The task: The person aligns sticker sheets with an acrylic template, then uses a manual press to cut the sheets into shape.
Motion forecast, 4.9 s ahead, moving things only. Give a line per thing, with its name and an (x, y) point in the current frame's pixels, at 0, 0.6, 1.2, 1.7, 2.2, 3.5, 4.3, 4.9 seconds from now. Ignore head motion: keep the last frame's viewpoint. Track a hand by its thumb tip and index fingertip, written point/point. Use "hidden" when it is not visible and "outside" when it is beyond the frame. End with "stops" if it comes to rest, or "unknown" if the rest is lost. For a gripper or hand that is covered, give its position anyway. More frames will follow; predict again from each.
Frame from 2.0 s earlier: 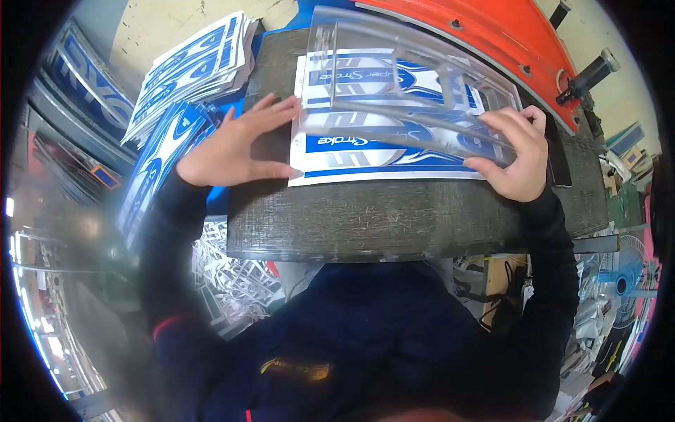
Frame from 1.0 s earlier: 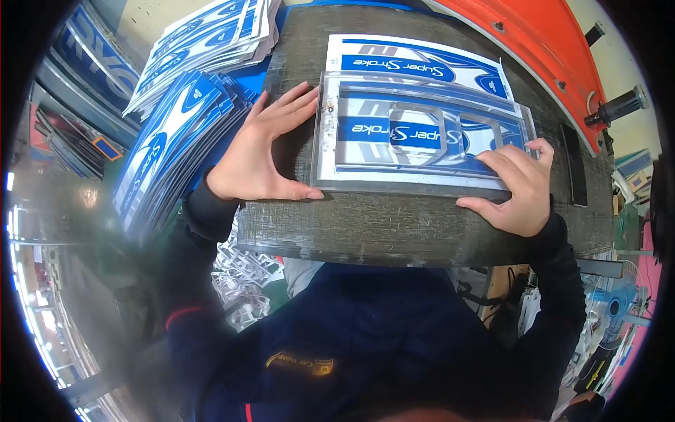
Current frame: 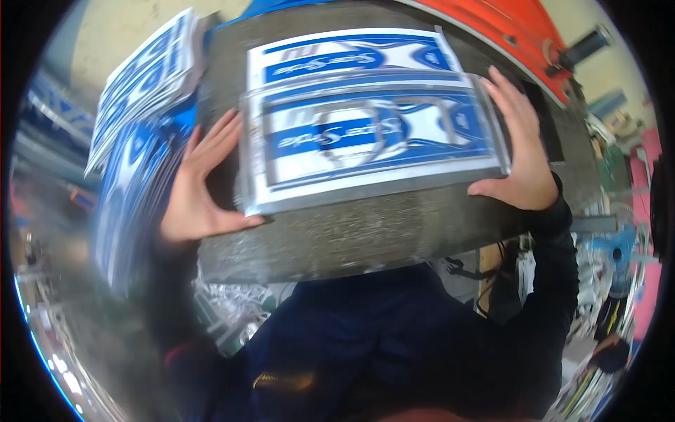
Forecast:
clear acrylic cutting template: (371, 137) (386, 135) (387, 133) (385, 134) (375, 135) (368, 132) (377, 132) (369, 134)
orange press head with black handles: (501, 26) (501, 26) (501, 26) (501, 26) (501, 26) (501, 26) (464, 1) outside
left hand: (261, 224)/(243, 121) (258, 223)/(246, 123) (257, 223)/(242, 122) (258, 223)/(241, 123) (256, 226)/(243, 120) (256, 228)/(241, 124) (254, 203)/(244, 121) (244, 198)/(214, 103)
right hand: (464, 186)/(483, 90) (474, 182)/(486, 106) unknown

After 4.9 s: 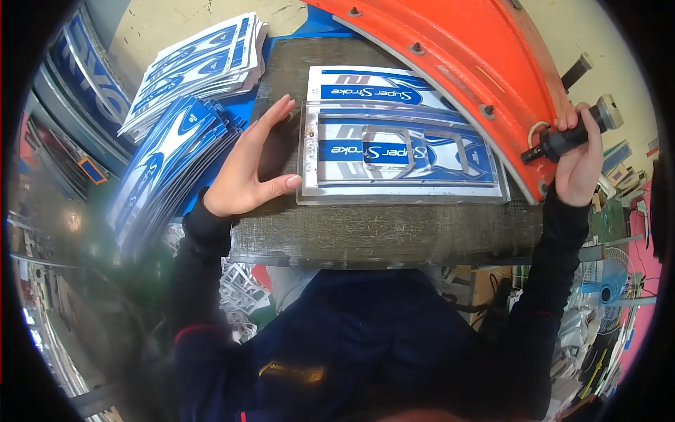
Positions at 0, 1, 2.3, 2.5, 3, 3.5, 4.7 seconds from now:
clear acrylic cutting template: (403, 153) (403, 153) (403, 153) (403, 153) (403, 153) (403, 153) (411, 110)
orange press head with black handles: (480, 58) (414, 92) (413, 103) (453, 115) (475, 67) (490, 47) (502, 59)
left hand: (302, 184)/(289, 101) (230, 42)/outside (249, 99)/(234, 60) (311, 191)/(290, 105) (315, 217)/(297, 126) (314, 215)/(304, 127) (316, 164)/(318, 147)
right hand: (584, 111)/(576, 108) (579, 93)/(609, 89) (580, 97)/(614, 95) (584, 94)/(610, 95) (615, 129)/(578, 80) (586, 83)/(584, 91) (452, 193)/(468, 149)

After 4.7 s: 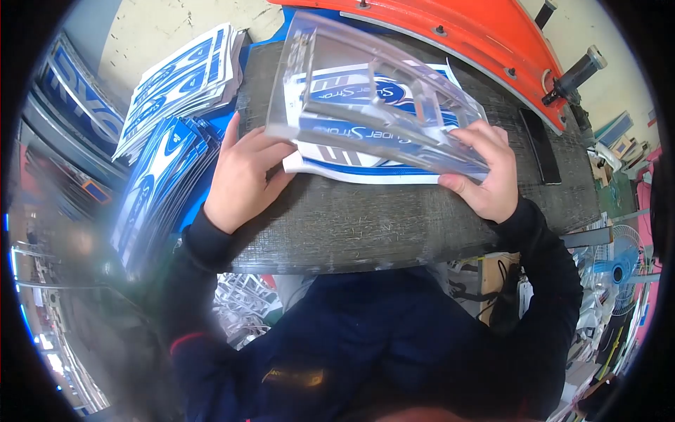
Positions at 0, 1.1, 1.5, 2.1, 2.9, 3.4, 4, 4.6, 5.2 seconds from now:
clear acrylic cutting template: (382, 103) (548, 108) (548, 105) (530, 100) (485, 76) (382, 118) (377, 129) (376, 132) (396, 134)
blue and white printed sticker sheet: (378, 122) (387, 124) (387, 124) (387, 124) (394, 164) (392, 175) stops
blue Super Stroke sticker cutout: hidden (395, 162) (359, 148) (152, 171) stops
left hand: (294, 171)/(294, 153) (343, 154)/(359, 141) (273, 148)/(276, 140) (99, 206)/(91, 191) (300, 188)/(299, 125) (298, 200)/(280, 110) (293, 195)/(280, 114) (294, 196)/(279, 116) (288, 194)/(282, 118)
right hand: (437, 186)/(451, 137) (566, 179)/(526, 131) (564, 180)/(525, 132) (565, 176)/(534, 129) (510, 172)/(529, 130) (425, 179)/(436, 130) (419, 189)/(428, 142) (433, 186)/(434, 120) (477, 179)/(481, 119)

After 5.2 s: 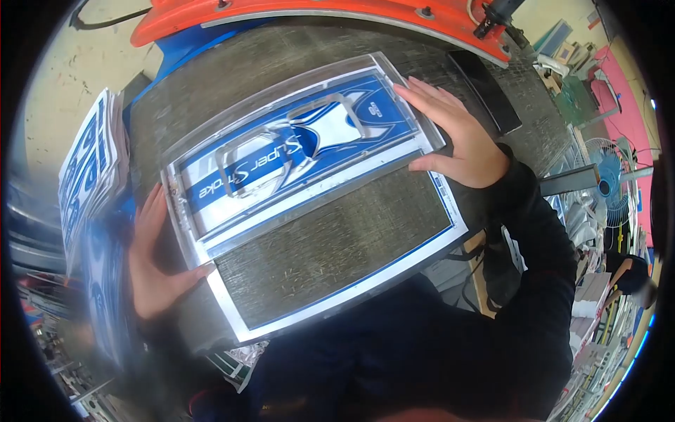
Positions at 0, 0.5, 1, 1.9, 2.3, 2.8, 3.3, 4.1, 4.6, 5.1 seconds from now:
clear acrylic cutting template: (295, 151) (304, 142) (303, 143) (304, 145) (289, 157) (302, 148) (285, 152) (261, 179) (254, 189) (254, 189)
orange press head with black handles: (332, 5) (332, 5) (332, 5) (332, 5) (332, 5) (332, 5) (332, 5) outside outside (283, 132)

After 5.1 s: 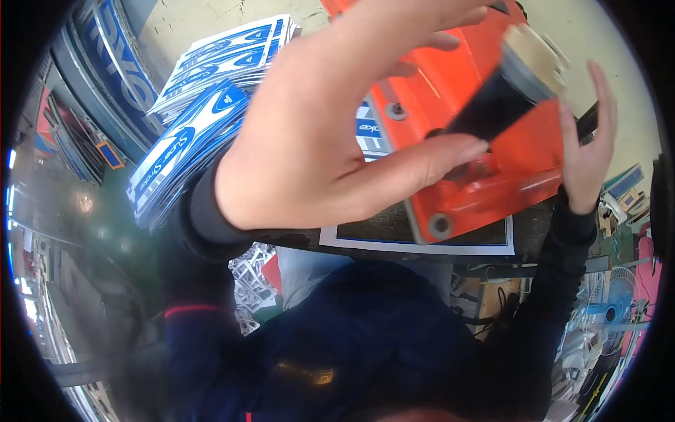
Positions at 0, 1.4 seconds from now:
orange press head with black handles: (469, 116) (431, 100)
left hand: (391, 107)/outside (294, 61)/outside
right hand: (565, 98)/(595, 64) (569, 111)/(595, 98)

